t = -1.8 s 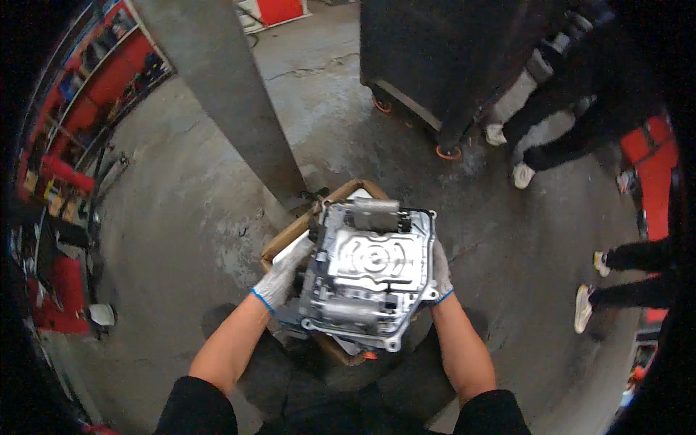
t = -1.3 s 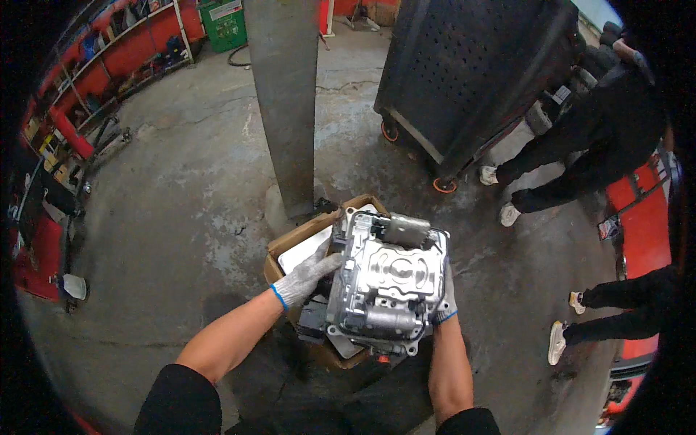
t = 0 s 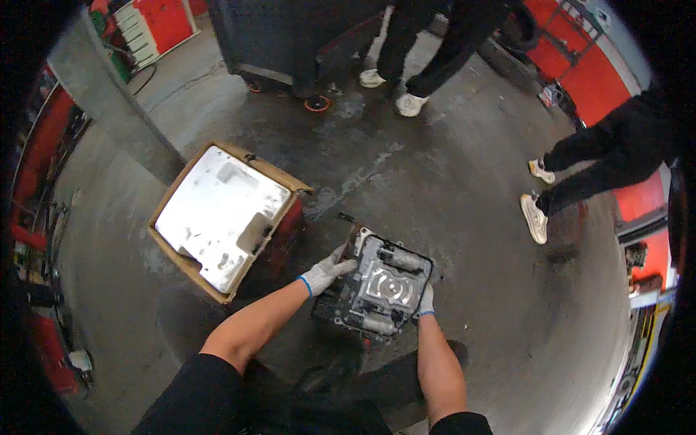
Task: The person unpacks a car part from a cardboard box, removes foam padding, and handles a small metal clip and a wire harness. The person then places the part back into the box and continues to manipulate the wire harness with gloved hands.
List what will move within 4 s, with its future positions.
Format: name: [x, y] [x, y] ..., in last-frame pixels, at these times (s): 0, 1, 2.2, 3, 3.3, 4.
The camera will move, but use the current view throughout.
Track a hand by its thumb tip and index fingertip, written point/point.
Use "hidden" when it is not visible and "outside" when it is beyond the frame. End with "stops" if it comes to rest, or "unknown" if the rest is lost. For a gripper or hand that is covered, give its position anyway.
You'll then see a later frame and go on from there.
silver metal transmission valve body: [383, 287] [373, 284] [360, 281] stops
white foam packing insert: [221, 217] [221, 217] [208, 170] [299, 43] [227, 92] [131, 172]
left hand: [348, 263]/[341, 245] [349, 266]/[340, 269] [118, 193]/[129, 195] [158, 177]/[166, 172] [164, 185]/[167, 160] [85, 197]/[107, 180]
right hand: [415, 274]/[402, 270] [424, 230]/[431, 229] [283, 182]/[277, 115] [317, 127]/[330, 119] [252, 138]/[271, 103] [212, 198]/[204, 122]

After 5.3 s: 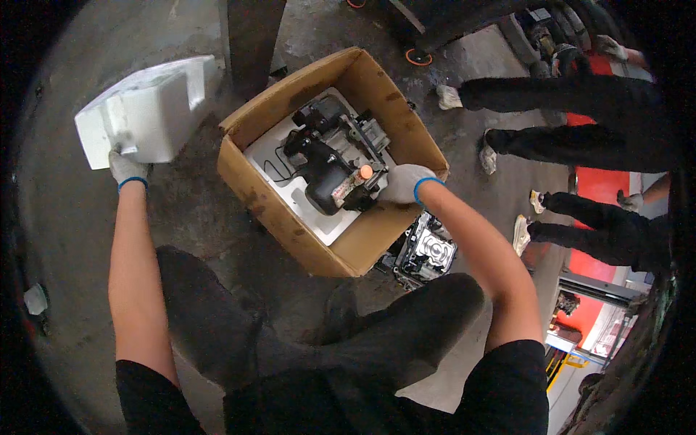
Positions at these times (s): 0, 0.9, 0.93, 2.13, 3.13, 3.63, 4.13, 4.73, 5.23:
white foam packing insert: [147, 112] [147, 145] stops
small black plastic part: hidden [173, 73] [213, 73] [397, 227] [443, 245] [453, 241] [395, 261] [386, 266] hidden
left hand: [118, 139]/[128, 128] [195, 88]/[181, 69] [238, 89]/[229, 63] [404, 209]/[394, 198] [397, 258]/[415, 219] [393, 196]/[374, 136] [293, 96]/[272, 91] [305, 100]/[294, 99] [326, 101]/[312, 103]
right hand: [385, 193]/[392, 188] [391, 201]/[399, 192] [395, 198]/[404, 187] [424, 289]/[425, 288] [374, 259]/[380, 221] [416, 237]/[409, 226] [379, 247]/[387, 249] [424, 183]/[428, 171] [393, 177]/[414, 159]

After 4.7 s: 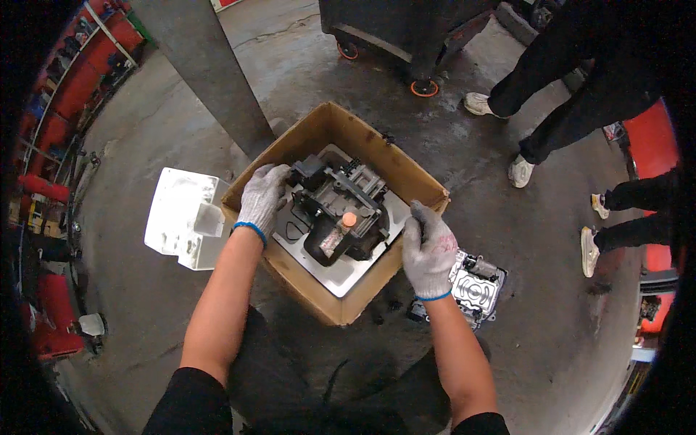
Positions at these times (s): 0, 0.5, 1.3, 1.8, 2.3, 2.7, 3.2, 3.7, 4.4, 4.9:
thin black wire-like rubber loop: [294, 226] [294, 226] [294, 226] [294, 226] [294, 226] [305, 237] [272, 155] [256, 146] [202, 183] [216, 189]
left hand: [282, 166]/[282, 166] [304, 162]/[302, 166] [321, 180]/[301, 173] [307, 195]/[290, 182] [306, 177]/[283, 182] [303, 232]/[293, 230] [265, 127]/[270, 128] [185, 87]/[184, 99] [175, 133]/[179, 125] [214, 154]/[214, 162]
right hand: [411, 219]/[415, 205] [384, 220]/[407, 196] [353, 231]/[372, 230] [346, 233]/[366, 247] [367, 238]/[395, 234] [360, 232]/[385, 232] [359, 210]/[379, 204] [277, 247]/[293, 221] [351, 240]/[367, 255] [351, 249]/[358, 251]

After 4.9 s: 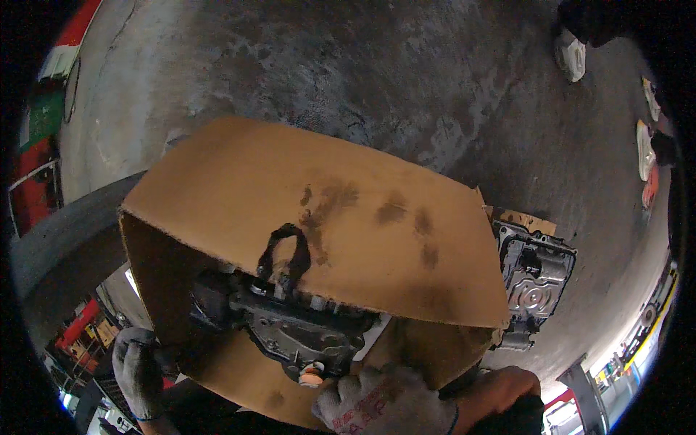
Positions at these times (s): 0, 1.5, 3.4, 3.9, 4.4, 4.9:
thin black wire-like rubber loop: [163, 357] hidden outside outside outside outside
right hand: [333, 399]/[344, 391] outside outside outside outside outside

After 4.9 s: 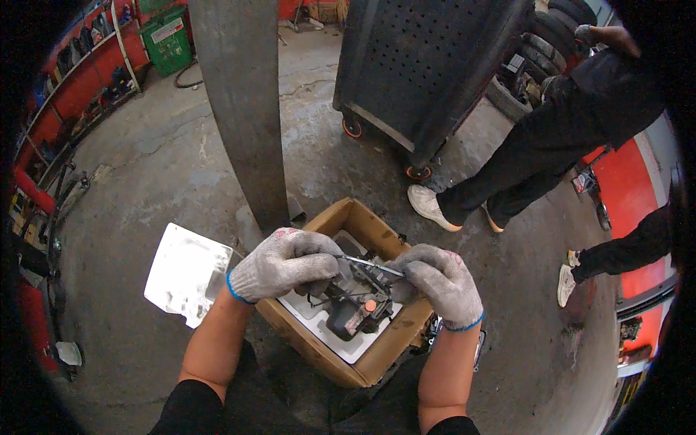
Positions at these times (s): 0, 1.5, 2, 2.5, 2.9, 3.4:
thin black wire-like rubber loop: [353, 262] [370, 277] [366, 284] [349, 262] outside outside
left hand: [336, 265]/[343, 266] [353, 289]/[359, 280] [358, 294]/[361, 283] [321, 261]/[326, 250] unknown
right hand: [405, 271]/[394, 266] [382, 286]/[385, 267] [372, 294]/[375, 279] [392, 269]/[397, 260] [458, 156]/[468, 148] outside

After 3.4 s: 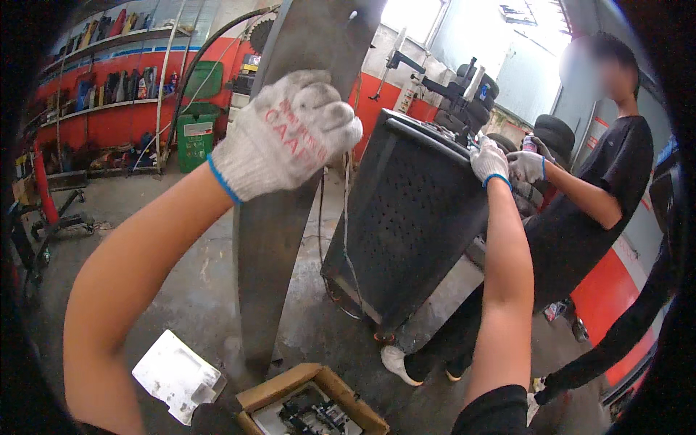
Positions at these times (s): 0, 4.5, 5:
white foam packing insert: [177, 376] [319, 429] [316, 430]
right hand: [474, 151]/[481, 140] outside/[362, 418] outside/[358, 412]

